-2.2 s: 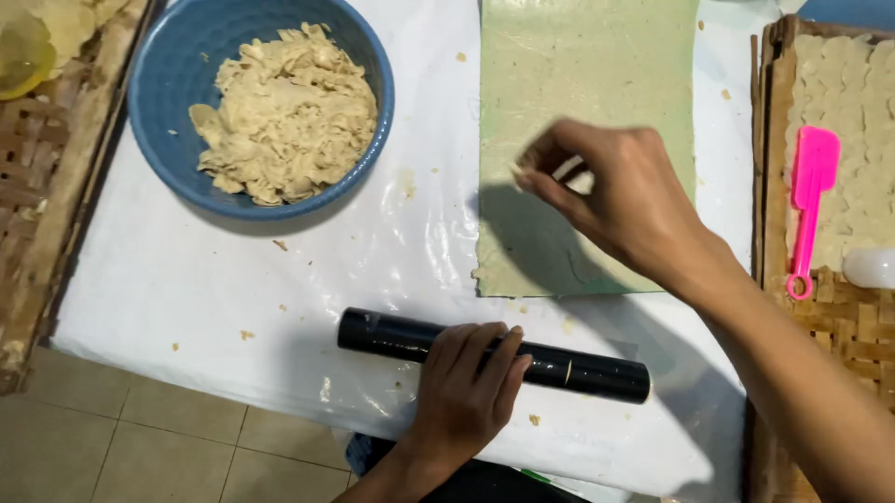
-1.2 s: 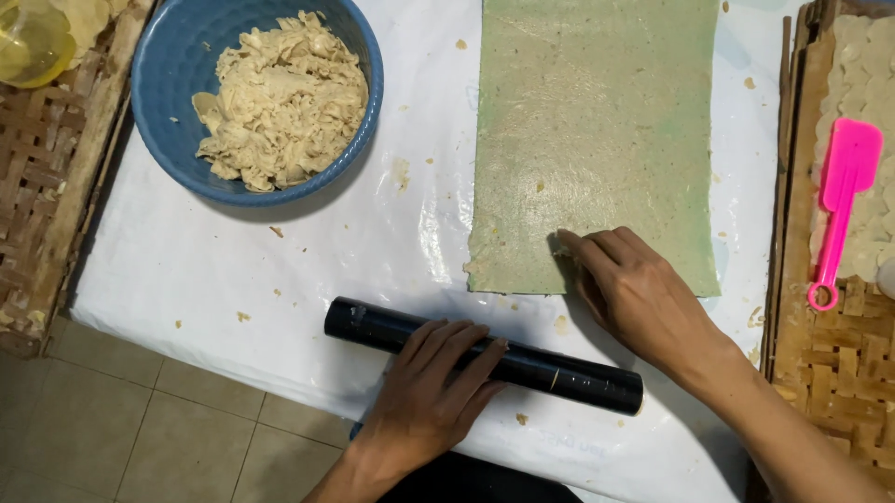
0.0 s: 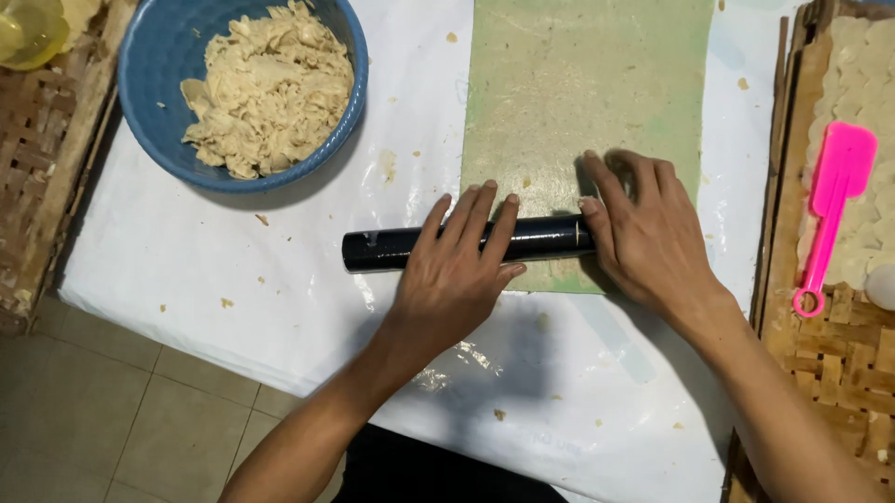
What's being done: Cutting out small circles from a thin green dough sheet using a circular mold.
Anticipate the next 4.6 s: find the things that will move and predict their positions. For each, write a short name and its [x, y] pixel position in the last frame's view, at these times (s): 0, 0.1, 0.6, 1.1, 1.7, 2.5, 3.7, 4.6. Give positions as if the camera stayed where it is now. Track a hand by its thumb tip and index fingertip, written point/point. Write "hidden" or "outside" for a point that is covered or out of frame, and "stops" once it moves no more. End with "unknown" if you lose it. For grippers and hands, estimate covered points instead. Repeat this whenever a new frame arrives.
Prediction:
black rolling pin: [503, 240] [502, 246] [511, 314] [515, 358] [535, 273] [542, 378] [434, 67] [398, 29]
white translucent circular mold: [882, 286] [882, 286] [882, 286] [882, 286] [882, 286] [882, 286] outside hidden
left hand: [525, 262]/[514, 198] [529, 276]/[512, 200] [516, 397]/[516, 344] [510, 366]/[519, 326] [558, 310]/[526, 219] [502, 393]/[498, 359] [439, 124]/[435, 80] outside
right hand: [586, 197]/[587, 156] [587, 208]/[591, 151] [597, 366]/[614, 295] [622, 355]/[631, 319] [615, 251]/[641, 187] [616, 396]/[637, 349] outside outside

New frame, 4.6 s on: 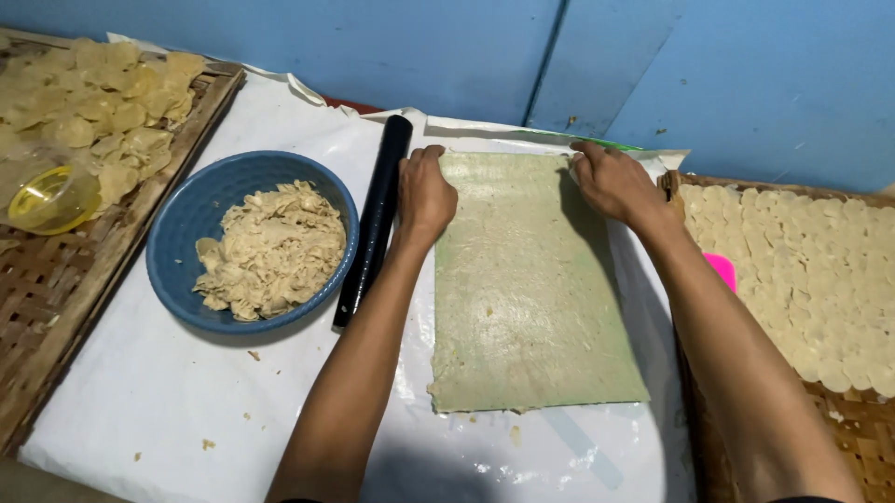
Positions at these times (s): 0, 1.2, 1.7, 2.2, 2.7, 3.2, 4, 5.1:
green sheet with thin dough: [526, 272] [538, 407] [551, 418] stops
white translucent circular mold: hidden [461, 287] [456, 283] [455, 282] [502, 292] [490, 285] [533, 290] [569, 295]
left hand: [431, 183]/[441, 154] [445, 285]/[454, 272] [466, 301]/[458, 276] [468, 298]/[456, 274] [443, 281]/[456, 277] [436, 278]/[452, 274] [437, 281]/[452, 276] [428, 281]/[450, 274]
right hand: [579, 157]/[577, 151] [463, 303]/[478, 271] [456, 296]/[485, 283] [456, 290]/[481, 280] [502, 304]/[520, 276] [489, 296]/[512, 278] [534, 302]/[549, 277] [561, 305]/[590, 281]

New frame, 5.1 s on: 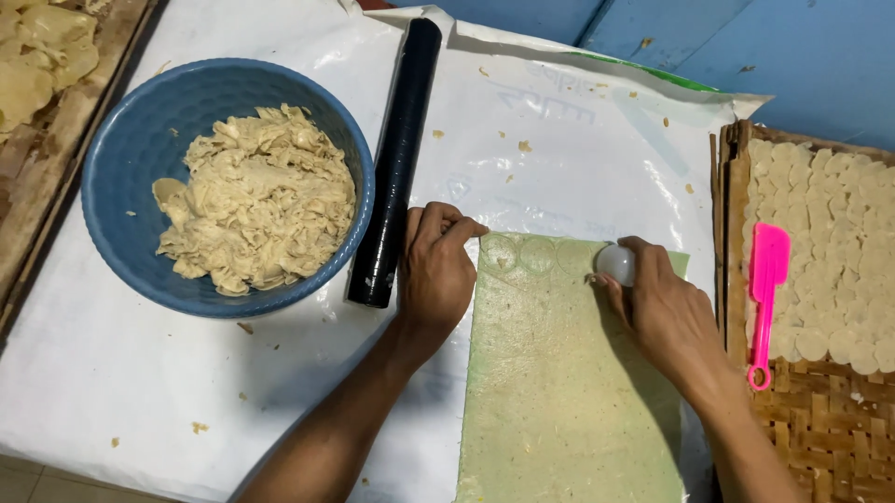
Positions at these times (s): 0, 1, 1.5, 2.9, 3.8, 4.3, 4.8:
white translucent circular mold: [615, 264] [651, 272] [633, 259] [703, 265] [485, 281] [545, 279] [524, 282]
right hand: [603, 274]/[635, 246] [644, 282]/[671, 260] [624, 266]/[653, 262] [699, 262]/[719, 257] [475, 290]/[501, 268] [535, 294]/[557, 269] [509, 286]/[536, 269]

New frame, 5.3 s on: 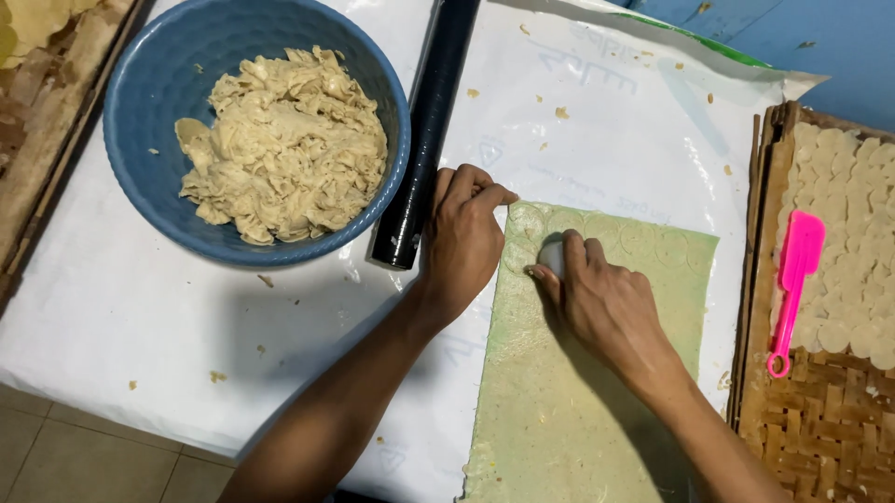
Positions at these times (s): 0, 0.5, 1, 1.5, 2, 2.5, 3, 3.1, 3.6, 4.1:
white translucent circular mold: [552, 257] [605, 268] [588, 264] [643, 273] [622, 265] [687, 268] [659, 271] [658, 268] [737, 285] [693, 282]
right hand: [538, 270]/[567, 244] [600, 284]/[617, 249] [580, 272]/[606, 250] [633, 282]/[660, 262] [613, 275]/[642, 257] [677, 272]/[708, 262] [648, 274]/[683, 282] [648, 270]/[677, 280] [731, 282]/[757, 277] [679, 278]/[712, 293]

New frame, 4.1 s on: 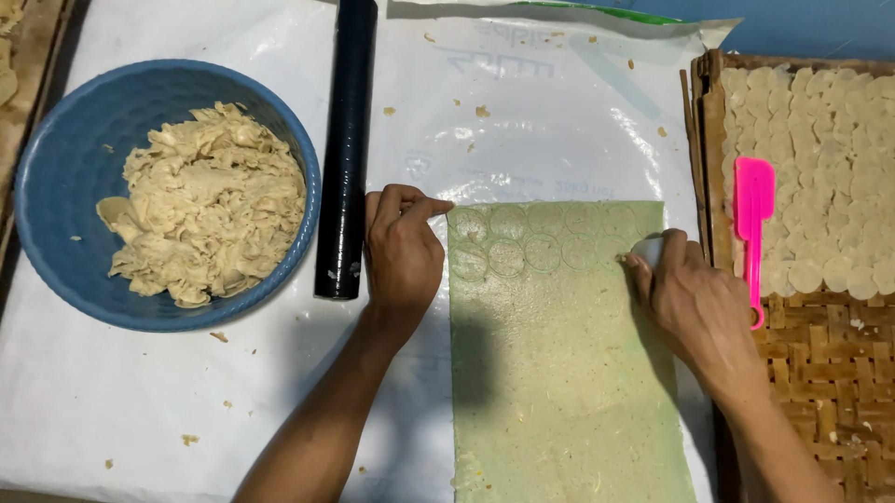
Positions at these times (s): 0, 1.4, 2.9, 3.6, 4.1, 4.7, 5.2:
white translucent circular mold: [647, 253] [693, 217] [467, 269] [506, 266] [502, 265] [553, 267] [597, 260]
left hand: [415, 225]/[445, 211] [437, 234]/[447, 199] [423, 192]/[421, 204] [408, 193]/[423, 193] [432, 198]/[429, 204] [454, 207]/[455, 213] [497, 255]/[500, 260]
right hand: [632, 252]/[670, 260] [720, 195]/[682, 202] [456, 280]/[483, 255] [494, 282]/[519, 252] [485, 280]/[516, 252] [553, 276]/[578, 252] [585, 269]/[615, 244]

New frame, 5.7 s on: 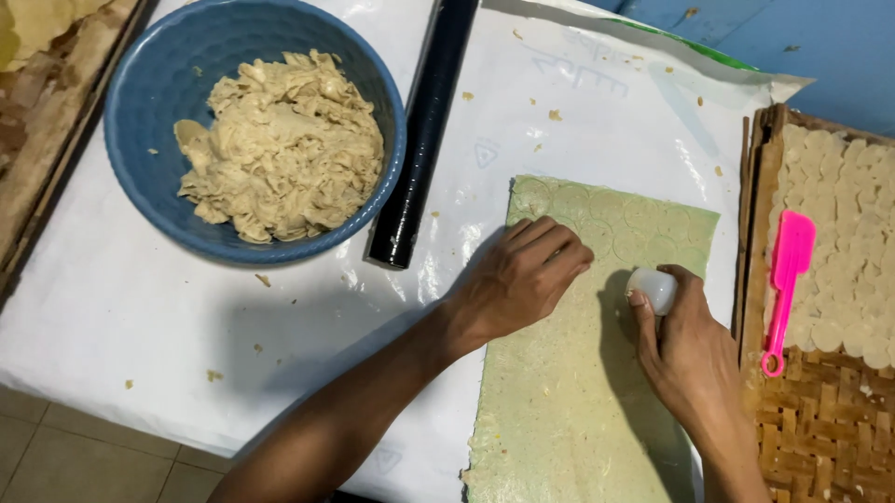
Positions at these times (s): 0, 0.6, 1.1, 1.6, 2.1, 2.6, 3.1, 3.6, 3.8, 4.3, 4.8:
white translucent circular mold: [650, 291] [648, 293] [603, 286] [582, 273] [585, 272] [628, 286] [612, 275] [657, 274] [675, 298] [652, 280] [671, 286]
left hand: [582, 260]/[585, 259] [305, 136]/[281, 92] [277, 127]/[282, 72] [520, 180]/[519, 179] [504, 186]/[514, 179] [498, 199]/[506, 176] stops
right hand: [639, 296]/[675, 274] [635, 297]/[671, 279] [592, 300]/[621, 269] [572, 279]/[602, 262] [579, 283]/[598, 264] [620, 295]/[645, 275] [602, 279]/[627, 271] [648, 282]/[667, 262] [662, 301]/[695, 285] [637, 276]/[672, 293] [664, 285]/[688, 285]

